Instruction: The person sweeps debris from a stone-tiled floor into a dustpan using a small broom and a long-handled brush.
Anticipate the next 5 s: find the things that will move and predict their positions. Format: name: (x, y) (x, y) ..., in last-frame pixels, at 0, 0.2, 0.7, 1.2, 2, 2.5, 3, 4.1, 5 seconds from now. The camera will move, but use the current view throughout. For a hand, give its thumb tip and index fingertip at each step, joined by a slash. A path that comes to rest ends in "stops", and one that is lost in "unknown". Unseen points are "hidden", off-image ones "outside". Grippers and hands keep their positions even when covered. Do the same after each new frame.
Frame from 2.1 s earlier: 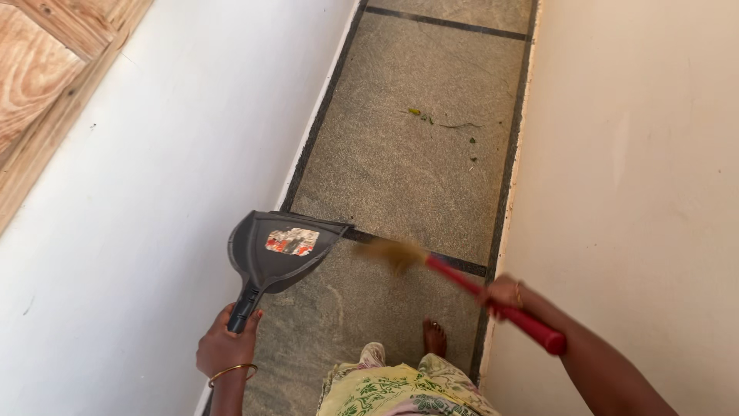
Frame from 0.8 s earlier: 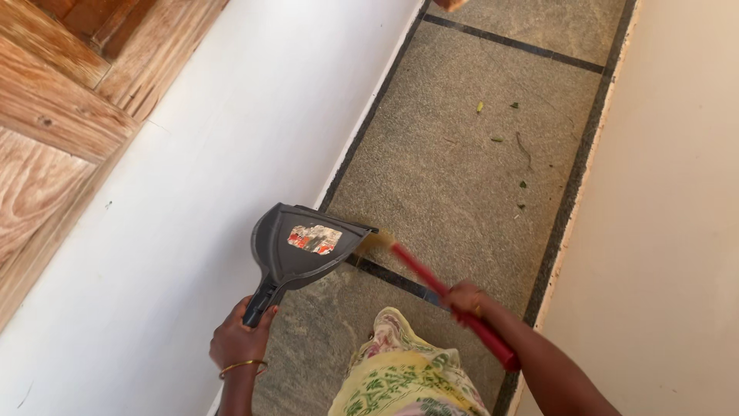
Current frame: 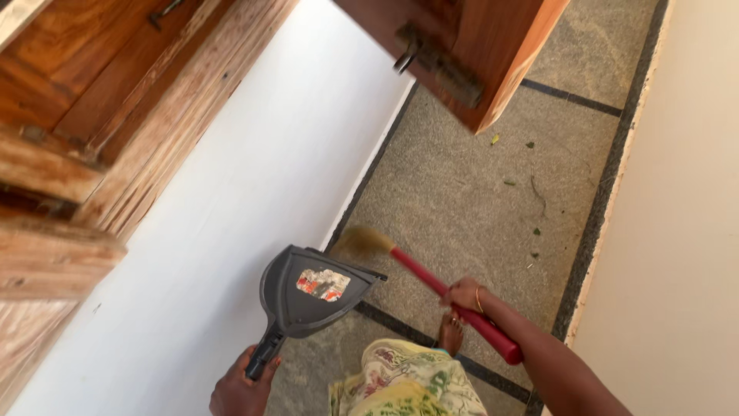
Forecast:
dark grey dustpan with sticker: (309, 295) (312, 296) (291, 289) (315, 279) (354, 237) (374, 167) (372, 141) (375, 133) (348, 198)
grass broom with red handle: (425, 276) (448, 278) (439, 253) (428, 329) (508, 237) (489, 247) (510, 217) (509, 144) (430, 259)
left hand: (276, 359)/(256, 349) (280, 364)/(262, 353) (267, 359)/(248, 350) (284, 345)/(267, 334) (327, 292)/(307, 283) (355, 218)/(328, 210) (351, 188)/(322, 180) (348, 174)/(325, 165) (320, 249)/(309, 242)
right hand: (439, 303)/(445, 306) (456, 318)/(458, 313) (460, 294)/(458, 280) (459, 349)/(458, 343) (519, 268)/(519, 267) (518, 264)/(512, 261) (539, 237)/(533, 234) (508, 177)/(511, 170) (479, 276)/(469, 266)

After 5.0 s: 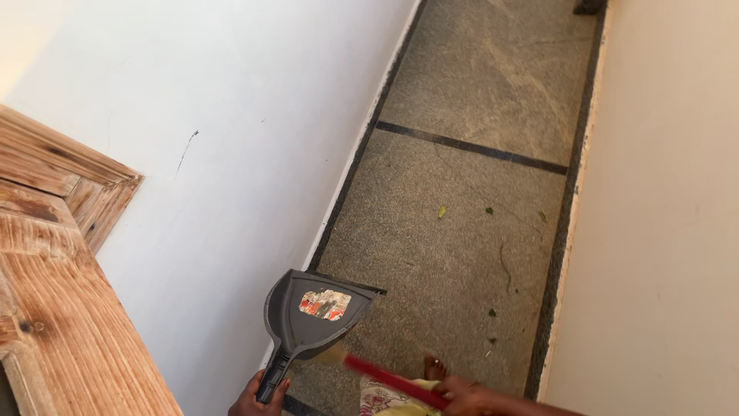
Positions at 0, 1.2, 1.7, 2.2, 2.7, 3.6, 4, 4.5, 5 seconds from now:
dark grey dustpan with sticker: (313, 317) (285, 349) (297, 350) (310, 326) (332, 290) (334, 284) (338, 296) (312, 319) (313, 314)
grass broom with red handle: (398, 384) (414, 300) (465, 300) (496, 331) (462, 354) (459, 296) (461, 300) (463, 305) (439, 287)
left hand: (283, 382)/(273, 372) outside/(239, 414) outside (290, 391)/(265, 385) (319, 339)/(296, 334) (320, 337)/(299, 332) (321, 356)/(298, 349) (297, 386)/(271, 380) (297, 379)/(271, 373)
right hand: (449, 407)/(441, 387) (430, 349)/(429, 317) (471, 332)/(473, 326) (534, 370)/(530, 362) (490, 382)/(488, 377) (480, 326)/(479, 319) unknown

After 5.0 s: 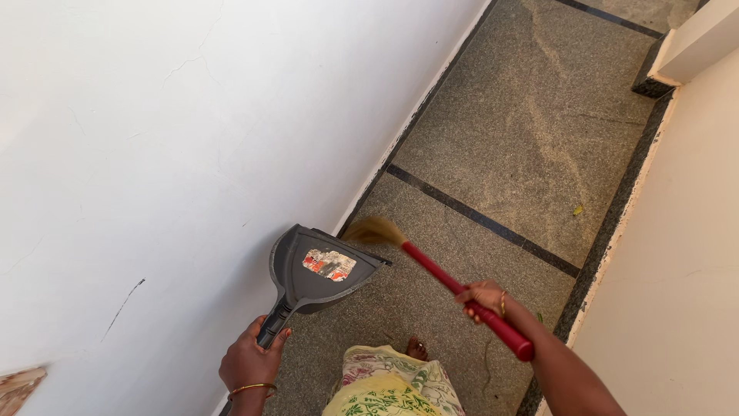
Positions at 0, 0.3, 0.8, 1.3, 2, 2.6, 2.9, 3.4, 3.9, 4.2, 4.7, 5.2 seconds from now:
dark grey dustpan with sticker: (316, 275) (314, 270) (323, 262) (341, 249) (347, 243) (367, 225) (396, 214) (471, 252) (514, 364) outside outside outside
grass broom with red handle: (441, 276) (430, 309) (483, 262) (501, 272) (500, 256) (529, 286) (510, 336) (552, 410) outside outside outside outside
left hand: (291, 332)/(266, 321) (289, 330)/(262, 318) (297, 318)/(274, 307) (316, 298)/(293, 286) (321, 289)/(298, 277) (334, 263)/(315, 247) (357, 249)/(340, 229) (422, 266)/(415, 239) (461, 358)/(462, 323) outside/(453, 385) outside outside/(454, 408)
right hand: (455, 303)/(454, 295) (453, 350)/(453, 327) (483, 300)/(487, 285) (515, 306)/(516, 303) (498, 289)/(504, 283) (534, 325)/(538, 316) (524, 363)/(523, 352) outside unknown

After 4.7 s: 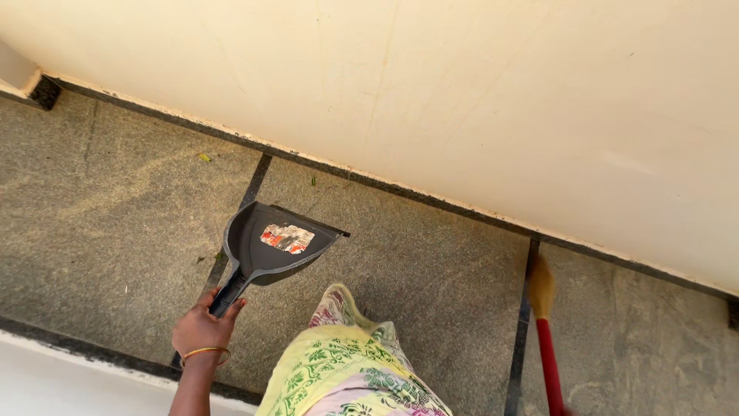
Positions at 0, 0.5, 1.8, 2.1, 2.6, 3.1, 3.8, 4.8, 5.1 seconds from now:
dark grey dustpan with sticker: (273, 247) (271, 236) (184, 211) (188, 203) (226, 199) (151, 188) (65, 197) (14, 214) (9, 206)
grass broom with red handle: (546, 347) (396, 288) (335, 233) (307, 224) (425, 223) (376, 218) (275, 190) (138, 195) (267, 203)
left hand: (243, 302)/(216, 290) (244, 286)/(215, 275) (155, 270)/(125, 263) (161, 261)/(133, 255) (201, 254)/(176, 245) (135, 243)/(108, 244) (53, 255)/(25, 261) (6, 268)/outside (5, 261)/outside
right hand: (533, 373)/(540, 375) (417, 319)/(414, 307) (325, 253)/(327, 253) (323, 250)/(326, 250) (411, 233)/(412, 236) (378, 244)/(383, 242) (267, 213)/(278, 211) (144, 203)/(147, 209) (266, 223)/(278, 223)

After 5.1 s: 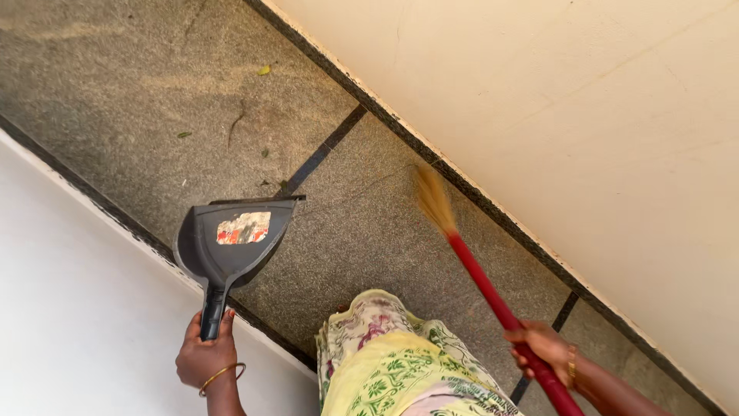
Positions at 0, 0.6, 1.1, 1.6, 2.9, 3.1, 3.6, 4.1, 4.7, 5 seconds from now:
dark grey dustpan with sticker: (232, 246) (212, 249) (204, 258) (131, 307) (119, 387) (100, 375) (112, 370) outside outside outside
grass broom with red handle: (491, 295) (404, 243) (355, 211) (321, 264) (306, 223) (337, 259) (298, 318) (233, 270) (230, 271) (259, 297)
left hand: (233, 311)/(206, 315) (216, 318)/(189, 323) (209, 326)/(181, 331) (152, 377)/(119, 389) outside outside outside outside outside outside
right hand: (499, 326)/(500, 320) (420, 278)/(414, 268) (358, 217)/(360, 225) (358, 287)/(352, 277) (334, 234)/(324, 221) (364, 263)/(354, 249) (336, 325)/(338, 313) (260, 286)/(262, 278) (256, 280)/(255, 271) (303, 293)/(291, 283)

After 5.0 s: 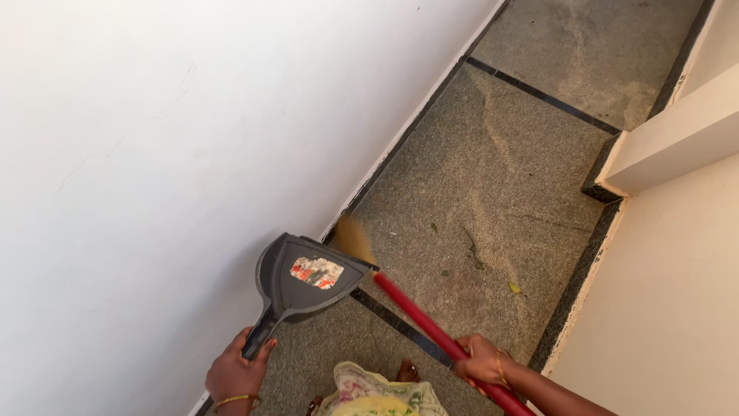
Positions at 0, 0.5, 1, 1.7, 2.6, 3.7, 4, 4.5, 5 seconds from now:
dark grey dustpan with sticker: (304, 283) (293, 288) (292, 291) (302, 280) (303, 272) (358, 286) (361, 275) (345, 266) (346, 273)
grass broom with red handle: (427, 325) (466, 277) (434, 327) (472, 336) (474, 336) (468, 291) (485, 375) (476, 299) (461, 299)
left hand: (274, 345)/(252, 334) (270, 348)/(245, 337) (267, 351)/(240, 341) (273, 337)/(251, 328) (273, 331)/(249, 318) (320, 337)/(298, 316) (321, 331)/(301, 312) (305, 321)/(284, 304) (309, 329)/(287, 314)
right hand: (459, 372)/(450, 348) (465, 308)/(466, 292) (438, 343)/(437, 340) (479, 360)/(479, 355) (480, 383)/(487, 350) (470, 324)/(470, 309) (503, 414)/(488, 367) (486, 353)/(491, 315) (467, 341)/(467, 326)

